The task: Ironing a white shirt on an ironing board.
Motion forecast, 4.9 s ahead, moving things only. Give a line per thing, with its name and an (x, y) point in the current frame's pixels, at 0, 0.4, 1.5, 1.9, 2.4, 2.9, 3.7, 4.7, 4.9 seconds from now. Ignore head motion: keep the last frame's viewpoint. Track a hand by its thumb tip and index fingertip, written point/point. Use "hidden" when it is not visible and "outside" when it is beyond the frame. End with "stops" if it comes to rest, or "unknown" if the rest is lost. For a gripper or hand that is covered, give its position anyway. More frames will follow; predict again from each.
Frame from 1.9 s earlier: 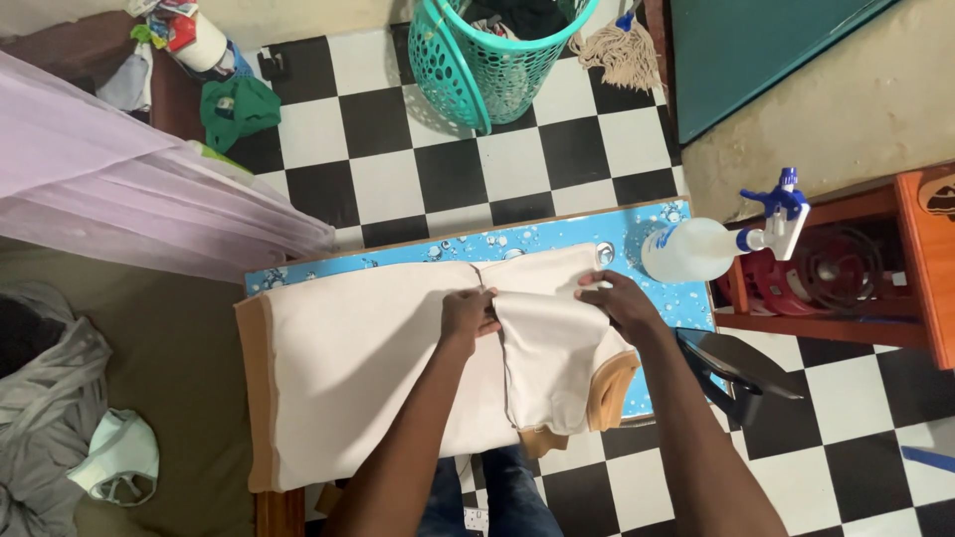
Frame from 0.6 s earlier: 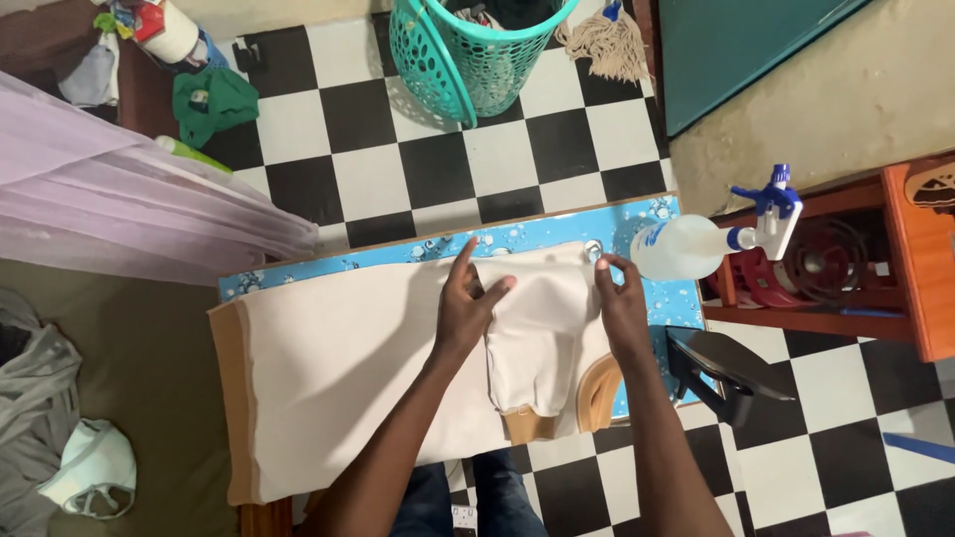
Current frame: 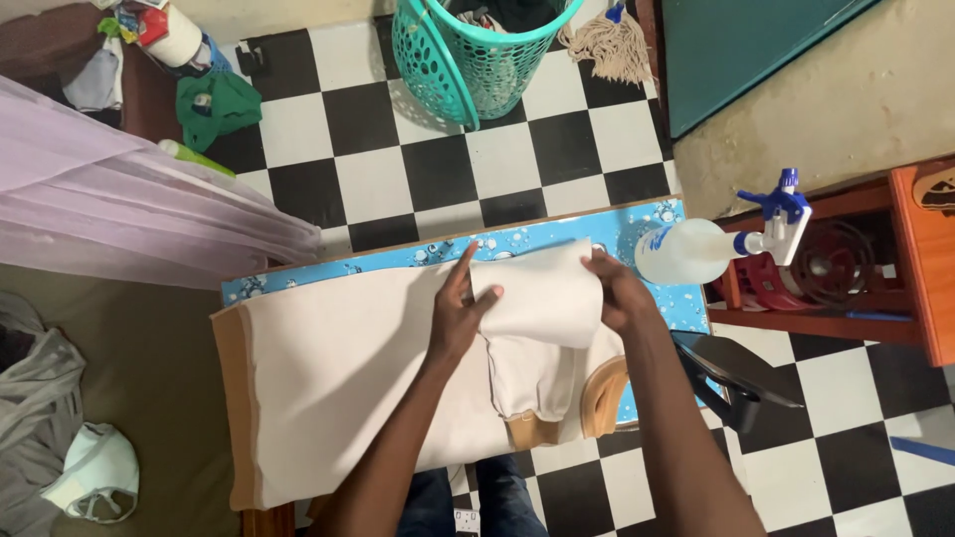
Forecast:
white shirt with tan trim: (418, 370) (423, 372) (426, 362) (426, 362) (425, 356) (427, 355) (418, 351) (411, 337) (411, 337)
spray bottle with blue nozzle: (710, 248) (710, 248) (710, 248) (710, 248) (710, 248) (710, 248) (710, 248) (715, 264) (695, 341)
left hand: (504, 291)/(470, 243) (493, 253)/(457, 210) (505, 304)/(494, 304) (514, 343)/(500, 341) (527, 420)/(509, 422) (525, 420)/(507, 429) (527, 356)/(532, 367) (638, 379)/(626, 371) (649, 412)/(619, 361)
right hand: (584, 260)/(582, 255) (592, 238)/(585, 229) (578, 317)/(591, 324) (575, 337)/(592, 340) (578, 395)/(590, 391) (585, 408)/(597, 404) (705, 293)/(758, 287) (762, 248)/(789, 212) (749, 336)/(770, 303)

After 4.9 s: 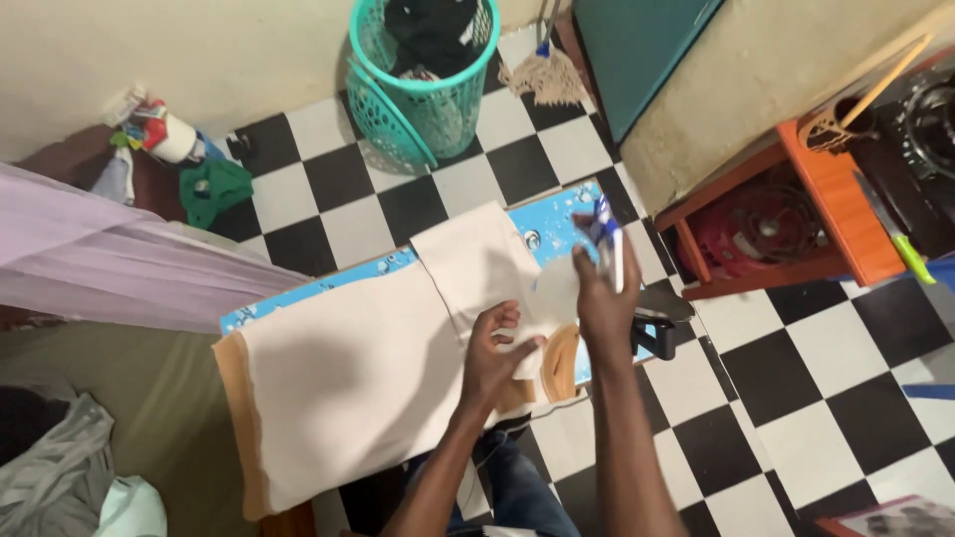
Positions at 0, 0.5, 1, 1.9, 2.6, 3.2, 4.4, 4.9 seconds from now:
spray bottle with blue nozzle: (575, 276) (500, 375) (461, 438) (479, 444) (491, 464) (489, 474) (496, 451) (503, 462)
left hand: (543, 341)/(518, 307) (478, 428)/(480, 391) (452, 471)/(451, 445) (500, 484)/(489, 469) (503, 482)/(491, 468) (500, 481)/(489, 468) (505, 475)/(495, 462) (510, 482)/(498, 471)
right hand: (577, 248)/(583, 217) (454, 379)/(467, 358) (436, 404)/(451, 399) (453, 421)/(467, 423) (471, 422)/(476, 429) (470, 418)/(476, 420) (470, 410)/(477, 421) (472, 409)/(485, 429)

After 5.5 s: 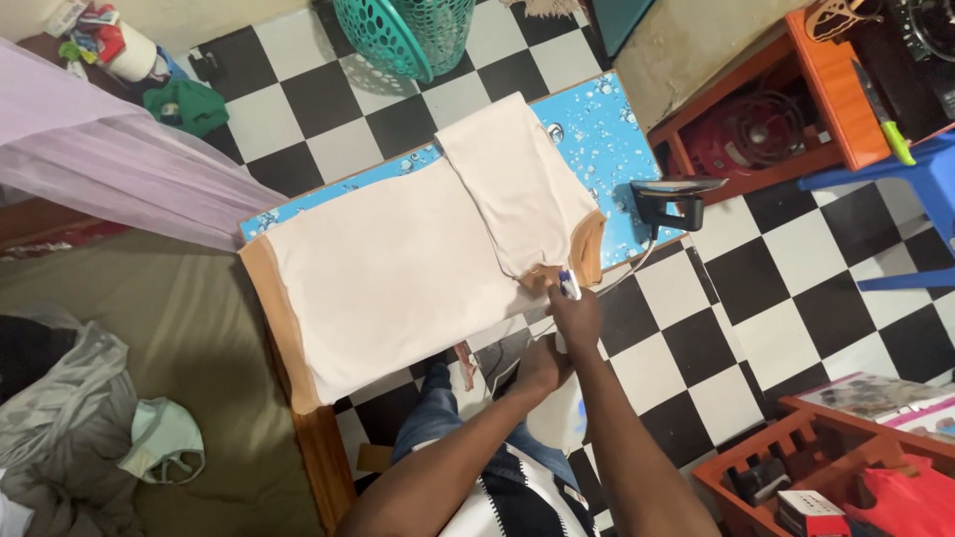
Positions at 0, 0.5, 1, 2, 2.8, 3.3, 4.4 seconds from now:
spray bottle with blue nozzle: (563, 351) (548, 357) (519, 311) (633, 115) (632, 109) (638, 98) (638, 98)
black clothes iron: (671, 201) (671, 201) (671, 201) (671, 201) (671, 201) (674, 211) (604, 218)
left hand: (580, 352)/(559, 351) (567, 360)/(553, 352) (532, 320)/(521, 306) (646, 119)/(641, 107) (634, 122)/(619, 107) (664, 236)/(680, 217) (497, 240)/(493, 247)
right hand: (548, 283)/(554, 301) (551, 290)/(548, 307) (500, 252)/(505, 260) (645, 79)/(645, 83) (678, 76)/(689, 58) (695, 239)/(699, 222) (610, 199)/(626, 208)

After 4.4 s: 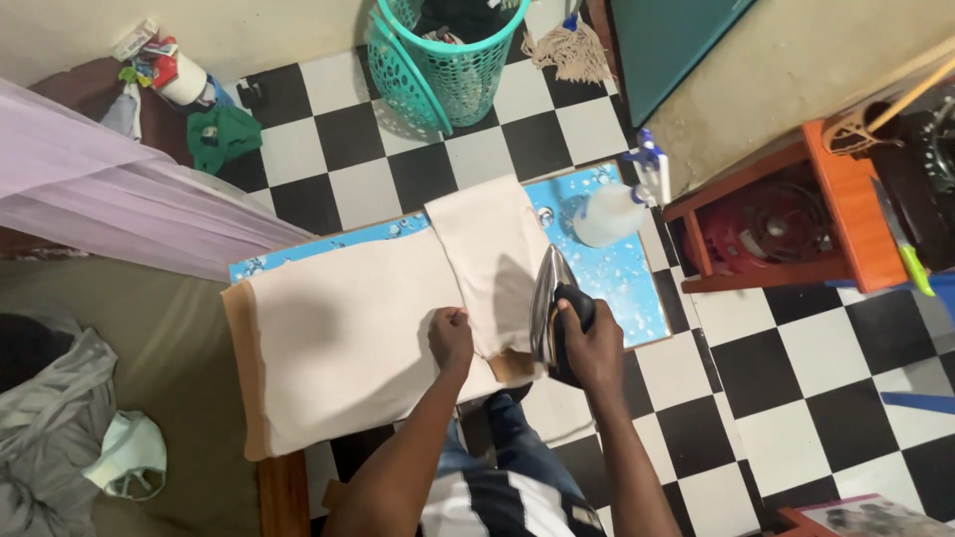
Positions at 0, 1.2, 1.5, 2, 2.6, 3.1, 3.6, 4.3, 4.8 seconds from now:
white shirt with tan trim: (403, 322) (386, 298) (383, 295) (378, 294) (381, 292) (378, 288) (377, 283) (388, 290) (384, 296)
black clothes iron: (558, 316) (478, 265) (478, 264) (486, 261) (496, 264) (498, 262) (487, 268) (487, 261) (537, 271)
left hand: (462, 310)/(459, 315) (441, 243)/(437, 252) (440, 241)/(437, 251) (436, 240)/(434, 251) (436, 238)/(434, 250) (438, 236)/(434, 248) (436, 234)/(434, 246) (432, 210)/(427, 204) (501, 342)/(496, 309)
right hand: (560, 304)/(580, 312) (465, 236)/(483, 250) (465, 237)/(481, 248) (486, 236)/(500, 246) (496, 237)/(511, 250) (494, 234)/(511, 243) (479, 244)/(495, 246) (476, 245)/(490, 243) (529, 250)/(550, 258)

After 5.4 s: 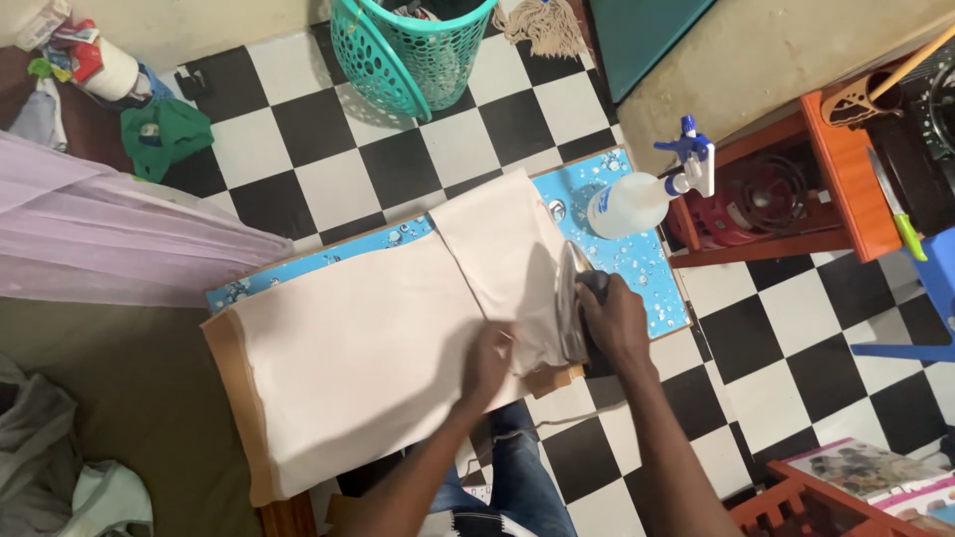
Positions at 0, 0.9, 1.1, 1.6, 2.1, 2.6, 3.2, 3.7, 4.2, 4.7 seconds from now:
black clothes iron: (579, 306) (478, 305) (479, 300) (490, 306) (505, 294) (507, 264) (522, 279) (525, 284) (489, 294) (469, 294)
left hand: (517, 337)/(512, 333) (446, 239)/(438, 244) stops
right hand: (578, 288)/(601, 292) (476, 293)/(490, 292) (481, 291)/(497, 292) (485, 296)/(495, 301) (505, 275)/(525, 286) (508, 241)/(527, 249) (528, 257)/(546, 268) (527, 261)/(546, 272) (495, 286)/(505, 285) (468, 292)/(482, 290)

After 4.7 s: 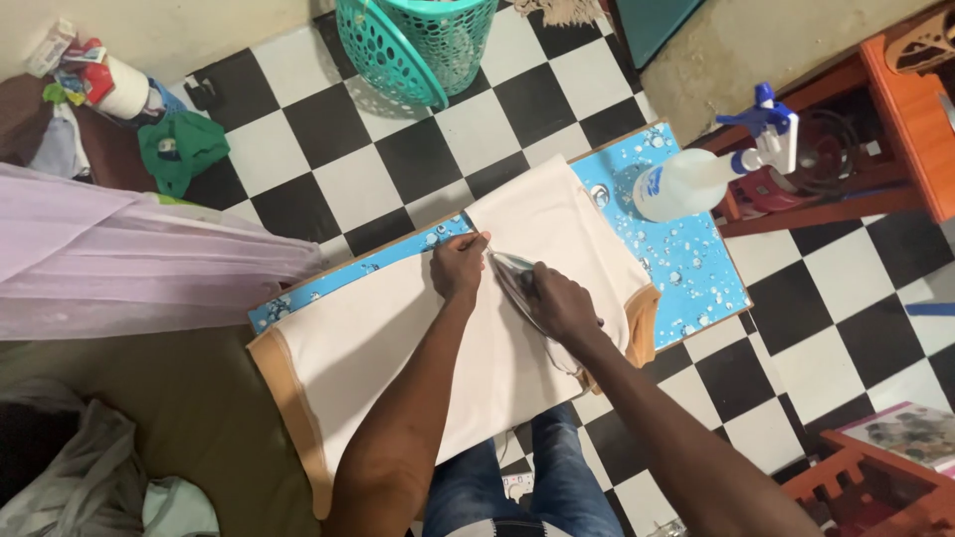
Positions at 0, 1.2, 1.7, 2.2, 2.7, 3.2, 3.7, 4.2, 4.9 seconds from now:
black clothes iron: (522, 292) (558, 263) (568, 280) (565, 262) (576, 272) (577, 278) (534, 297) (525, 299) (557, 285)
right hand: (522, 290)/(535, 286) (554, 254)/(568, 248) (566, 268)/(571, 274) (566, 245)/(585, 248) (578, 253)/(598, 264) (586, 256)/(602, 268) (535, 295)/(547, 290) (525, 299)/(537, 299) (559, 271)/(573, 271)

